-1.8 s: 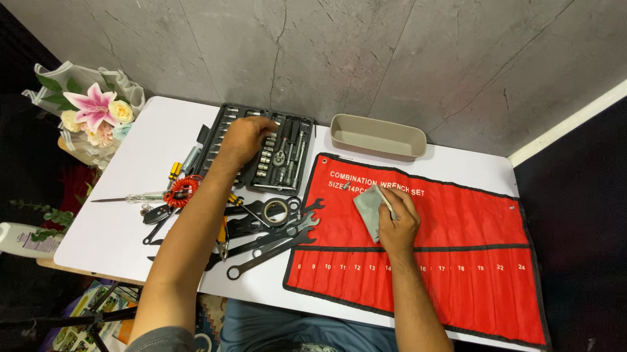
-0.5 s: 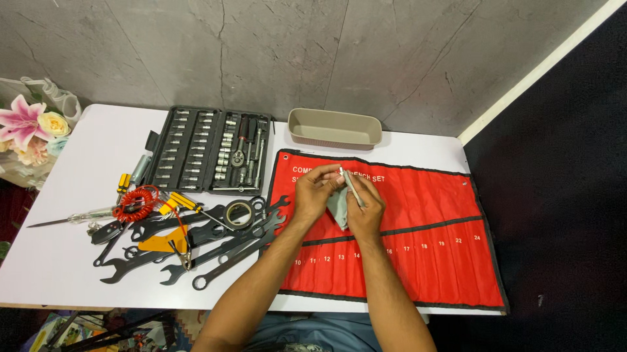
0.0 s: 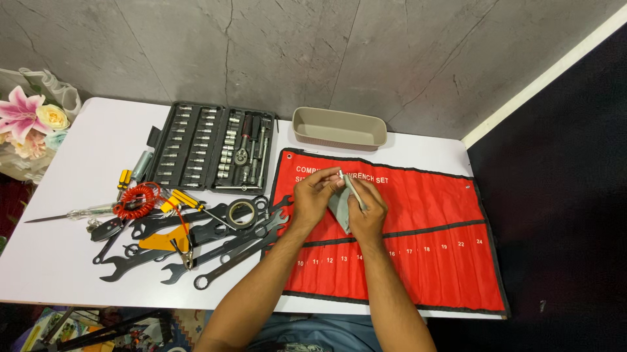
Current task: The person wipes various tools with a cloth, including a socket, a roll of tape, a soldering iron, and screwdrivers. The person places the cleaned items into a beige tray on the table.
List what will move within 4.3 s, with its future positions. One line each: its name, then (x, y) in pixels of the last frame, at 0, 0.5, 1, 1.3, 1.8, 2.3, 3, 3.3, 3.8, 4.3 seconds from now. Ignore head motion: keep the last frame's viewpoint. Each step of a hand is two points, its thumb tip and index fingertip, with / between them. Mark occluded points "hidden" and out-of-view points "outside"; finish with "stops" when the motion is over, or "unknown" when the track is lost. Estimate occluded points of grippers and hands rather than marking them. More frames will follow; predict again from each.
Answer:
small chrome socket: (340, 174) (337, 180) (313, 163) (258, 128) (233, 123) hidden hidden hidden hidden hidden
small chrome socket: hidden hidden (324, 195) (324, 195) (324, 195) (324, 195) (353, 182) (336, 176) stops
left hand: (340, 183)/(340, 169) (338, 186)/(331, 162) (315, 163)/(314, 148) (260, 129)/(257, 121) (234, 129)/(230, 124) (279, 142)/(281, 136) (350, 187)/(347, 174) (337, 181)/(337, 167) stops

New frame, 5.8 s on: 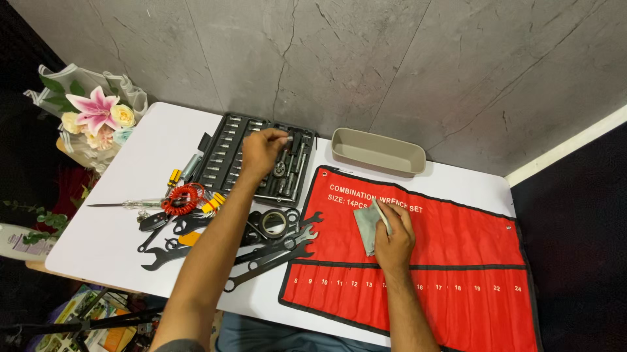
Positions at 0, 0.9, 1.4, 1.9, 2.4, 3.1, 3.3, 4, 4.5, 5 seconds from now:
grey-green cloth: (368, 225) (366, 225) (366, 228) (366, 229) (366, 229) (366, 226) (364, 226) (380, 208) (367, 199) (352, 189)
black tape roll: (273, 222) (273, 222) (273, 222) (273, 222) (273, 222) (273, 222) (273, 222) (354, 201) (360, 193) (335, 180)
small thin hex key: (349, 172) (349, 172) (349, 172) (352, 170) (365, 154) hidden hidden hidden hidden hidden
left hand: (284, 138)/(283, 133) (312, 154)/(310, 149) (326, 164)/(326, 165) (335, 167)/(336, 165) (345, 146)/(346, 146) (339, 165)/(341, 159) (306, 194)/(314, 182) (356, 218)/(366, 182) (355, 200)/(357, 172) (352, 195)/(340, 164)
right hand: (384, 219)/(380, 201) (380, 219)/(379, 203) (376, 216)/(378, 203) (374, 217)/(377, 204) (374, 216)/(377, 204) (375, 214)/(377, 202) (373, 214)/(375, 202) (385, 222)/(389, 204) (373, 205)/(375, 175) (355, 214)/(354, 186)

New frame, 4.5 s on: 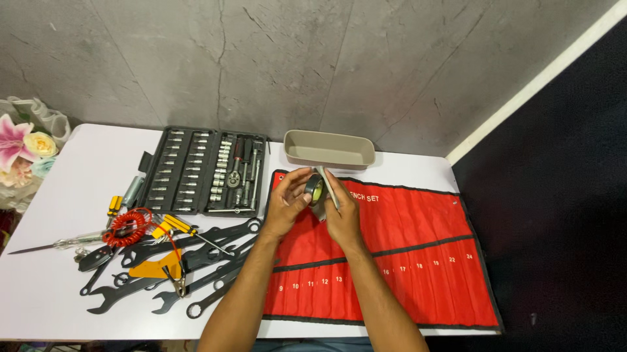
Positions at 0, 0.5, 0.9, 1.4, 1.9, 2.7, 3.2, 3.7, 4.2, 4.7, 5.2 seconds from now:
grey-green cloth: (322, 194) (306, 187) (318, 185) (313, 208) (318, 183) (333, 192) (326, 202) (337, 197) (327, 199) (325, 200) (327, 191)
black tape roll: (313, 189) (287, 180) (315, 194) (300, 177) (311, 190) (305, 185) (311, 186) (307, 187) (316, 191) (301, 180) (312, 192)
left hand: (311, 197)/(309, 170) (307, 192)/(292, 164) (312, 206)/(300, 167) (305, 191)/(284, 161) (312, 203)/(294, 162) (313, 198)/(292, 162) (318, 200)/(304, 167) (316, 200)/(292, 161) (313, 199)/(301, 166) (310, 194)/(286, 160) (317, 206)/(294, 162)
right hand: (329, 199)/(326, 169) (314, 211)/(307, 184) (329, 202)/(324, 178) (323, 213)/(320, 191) (330, 199)/(320, 183) (340, 199)/(337, 186) (318, 202)/(317, 186) (349, 205)/(350, 189) (329, 201)/(324, 180) (340, 210)/(339, 192) (333, 199)/(327, 179)

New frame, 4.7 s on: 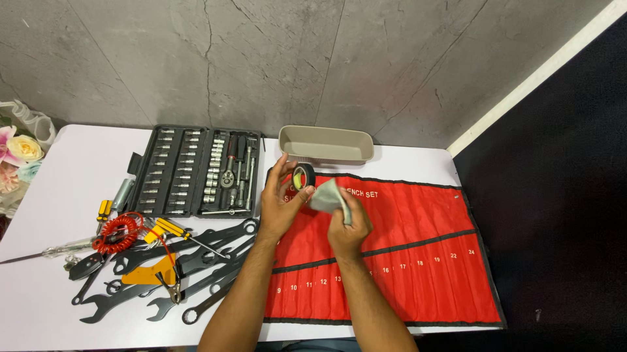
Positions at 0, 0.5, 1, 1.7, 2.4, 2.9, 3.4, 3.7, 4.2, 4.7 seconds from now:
grey-green cloth: (328, 198) (330, 188) (325, 197) (322, 191) (311, 205) (331, 190) (339, 186) (320, 187) (330, 188) (334, 195)
black tape roll: (303, 178) (314, 191) (311, 188) (311, 183) (298, 175) (311, 183) (313, 180) (312, 187) (317, 187) (305, 181)
left hand: (313, 191)/(287, 156) (320, 204)/(295, 158) (314, 199)/(294, 158) (313, 197)/(304, 168) (299, 182)/(288, 161) (322, 197)/(304, 160) (322, 196)/(303, 163) (323, 205)/(304, 167) (328, 207)/(306, 169) (314, 189)/(302, 165)
right hand: (344, 207)/(343, 189) (336, 196)/(330, 176) (324, 198)/(320, 178) (327, 204)/(318, 184) (326, 206)/(318, 183) (337, 204)/(332, 180) (343, 202)/(340, 179) (334, 208)/(320, 187) (338, 198)/(330, 175) (352, 206)/(344, 187)

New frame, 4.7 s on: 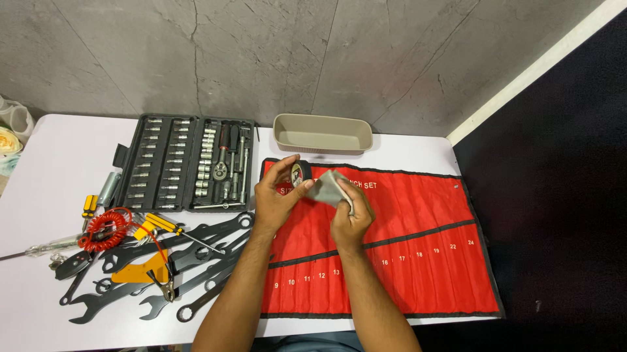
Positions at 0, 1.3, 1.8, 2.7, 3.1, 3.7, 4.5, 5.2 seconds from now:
grey-green cloth: (329, 189) (324, 181) (310, 193) (310, 191) (311, 192) (313, 187) (284, 211) (283, 210)
black tape roll: (300, 175) (314, 180) (295, 164) (293, 121) (294, 124) (293, 128) stops
left hand: (309, 183)/(296, 158) (312, 187)/(301, 159) (304, 175)/(289, 150) (310, 124)/(284, 115) (311, 128)/(285, 117) (311, 131)/(290, 119) (204, 211)/(194, 202) (114, 264)/(86, 224)
right hand: (347, 200)/(340, 181) (328, 190)/(323, 167) (323, 196)/(313, 181) (328, 194)/(317, 176) (329, 194)/(318, 176) (330, 192)/(322, 172) (288, 214)/(275, 201) (287, 213)/(277, 200)

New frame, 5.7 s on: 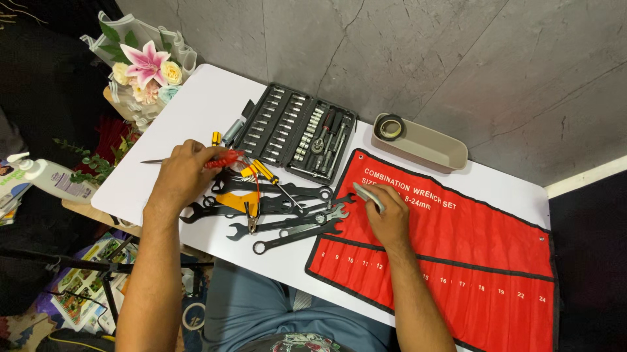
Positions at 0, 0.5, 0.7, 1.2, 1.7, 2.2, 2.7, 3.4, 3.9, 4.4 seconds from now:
grey-green cloth: (368, 196) (372, 194) (384, 193) (399, 186) (381, 188) (390, 183) (397, 181) (424, 184) (408, 182) (425, 188)
circuit tester probe with red coiled cord: (208, 160) (241, 118) (301, 132) (369, 184) (370, 175) (374, 174) (370, 173) (368, 170) (370, 174) (400, 195)
left hand: (217, 172)/(223, 147) (260, 124)/(250, 96) (322, 130)/(318, 107) (370, 161)/(381, 157) (369, 163)/(371, 154) (379, 170)/(369, 167) (366, 165)/(358, 164) (361, 161)/(350, 164) (361, 167)/(353, 174) (391, 197)/(396, 193)
right hand: (370, 199)/(365, 184) (377, 198)/(372, 183) (393, 196)/(391, 179) (406, 195)/(409, 177) (390, 208)/(377, 192) (389, 207)/(382, 185) (397, 194)/(395, 180) (407, 196)/(403, 187) (384, 197)/(382, 183) (422, 196)/(436, 189)

